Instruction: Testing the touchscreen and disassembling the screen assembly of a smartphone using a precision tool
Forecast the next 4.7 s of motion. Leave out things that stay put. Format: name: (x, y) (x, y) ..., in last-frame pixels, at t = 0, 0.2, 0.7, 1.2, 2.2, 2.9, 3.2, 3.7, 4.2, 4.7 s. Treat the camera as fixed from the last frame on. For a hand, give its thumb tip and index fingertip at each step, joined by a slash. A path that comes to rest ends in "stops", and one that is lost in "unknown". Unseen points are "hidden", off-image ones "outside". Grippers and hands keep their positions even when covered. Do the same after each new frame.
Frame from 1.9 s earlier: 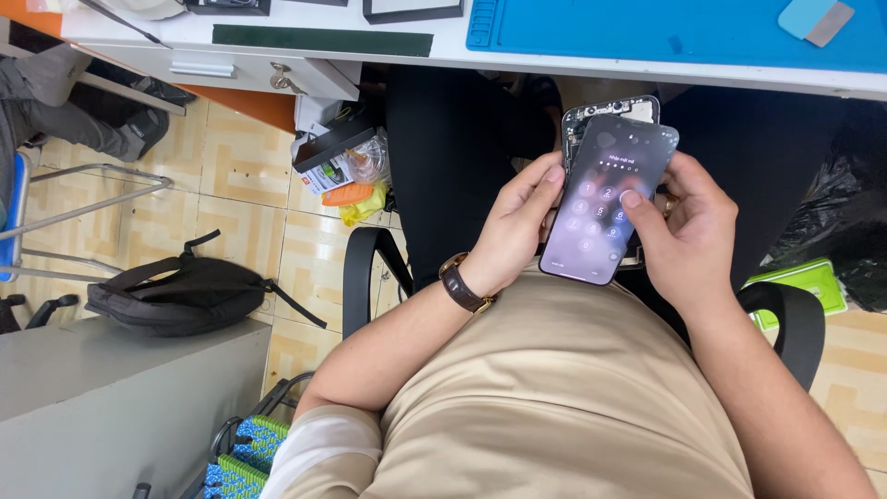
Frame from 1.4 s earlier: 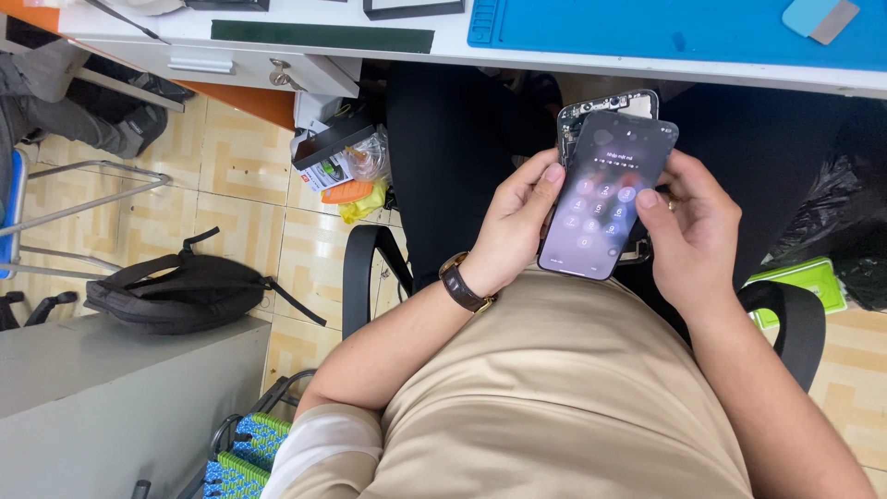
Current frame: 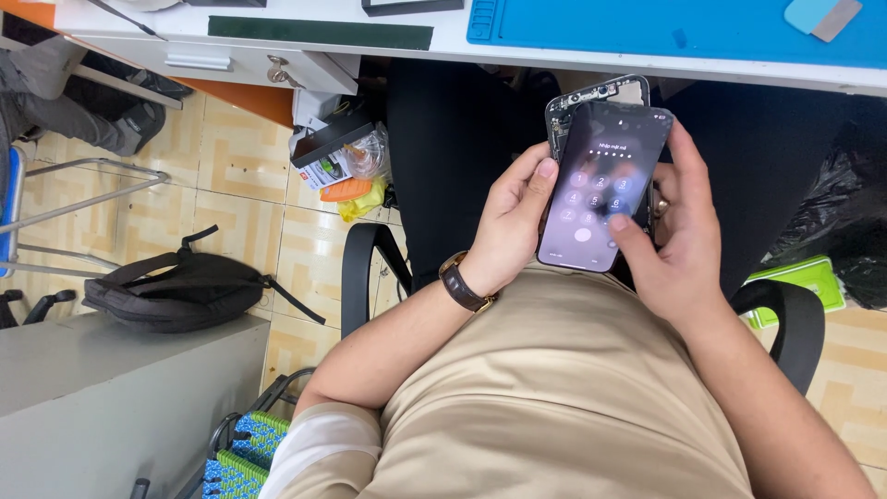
left hand: (553, 164)/(577, 150) (557, 166)/(582, 152) (562, 171)/(585, 153) (563, 171)/(588, 159) (550, 164)/(572, 152) (550, 167)/(573, 151) (549, 167)/(572, 152) (541, 165)/(564, 144) (545, 165)/(568, 147) (537, 159)/(561, 139)
right hand: (611, 212)/(672, 126) (629, 194)/(642, 143) (628, 187)/(635, 155) (630, 189)/(637, 157) (614, 214)/(682, 123) (602, 216)/(674, 126) (620, 221)/(669, 128) (630, 218)/(675, 125) (610, 212)/(682, 123) (616, 212)/(679, 124)

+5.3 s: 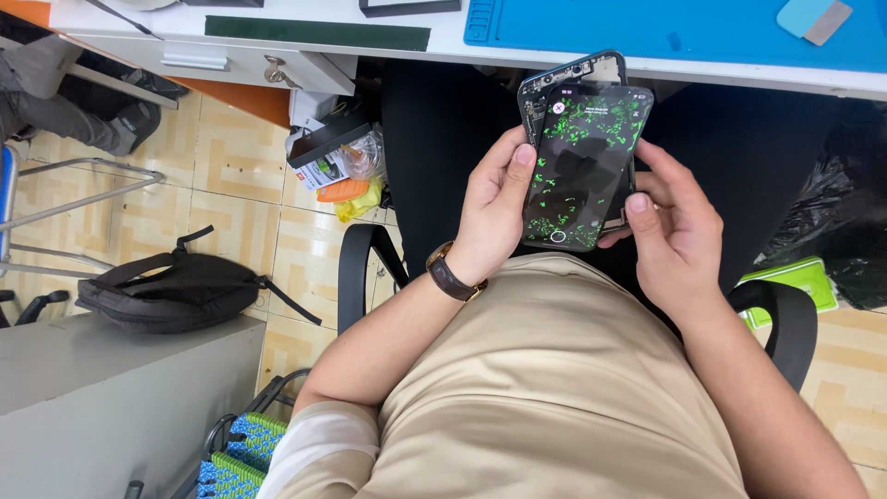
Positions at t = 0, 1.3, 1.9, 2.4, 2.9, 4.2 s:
opened smartphone with loose screen: (582, 155) outside outside outside outside outside
left hand: (519, 143)/(544, 121) outside outside outside outside outside

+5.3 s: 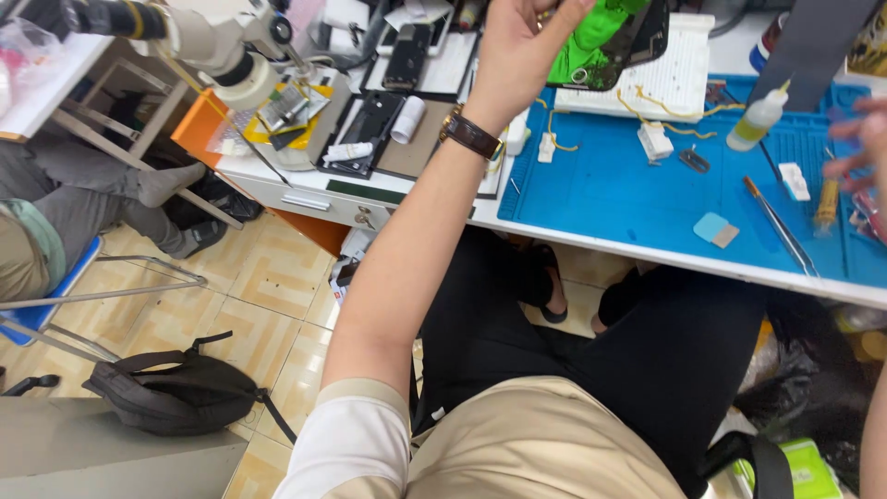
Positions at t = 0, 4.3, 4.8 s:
opened smartphone with loose screen: (613, 30) (681, 171) (675, 154)
left hand: outside (648, 183)/(656, 134) (643, 149)/(650, 94)

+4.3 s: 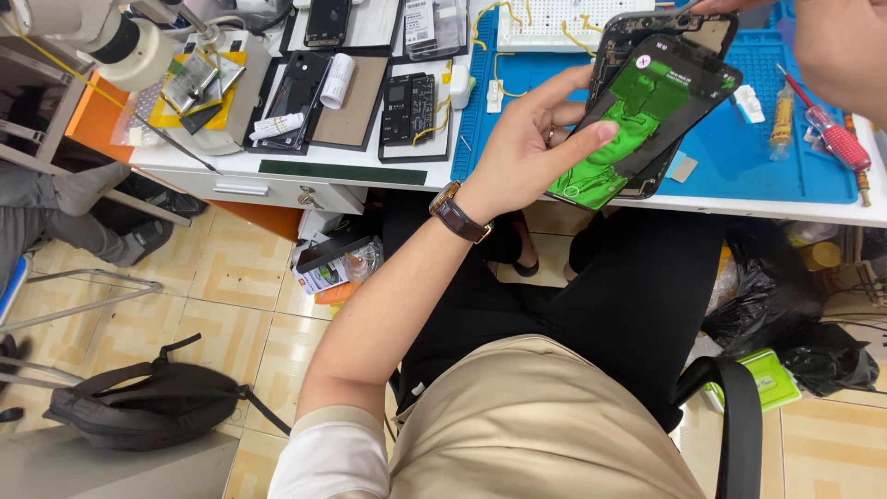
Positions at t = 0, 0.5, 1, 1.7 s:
opened smartphone with loose screen: (644, 111) (637, 92) (604, 178) (554, 242)
metal tweezers: hidden hidden (647, 76) (622, 198)
left hand: (612, 128)/(615, 72) (604, 91)/(606, 26) (577, 188)/(578, 147) (538, 251)/(542, 236)

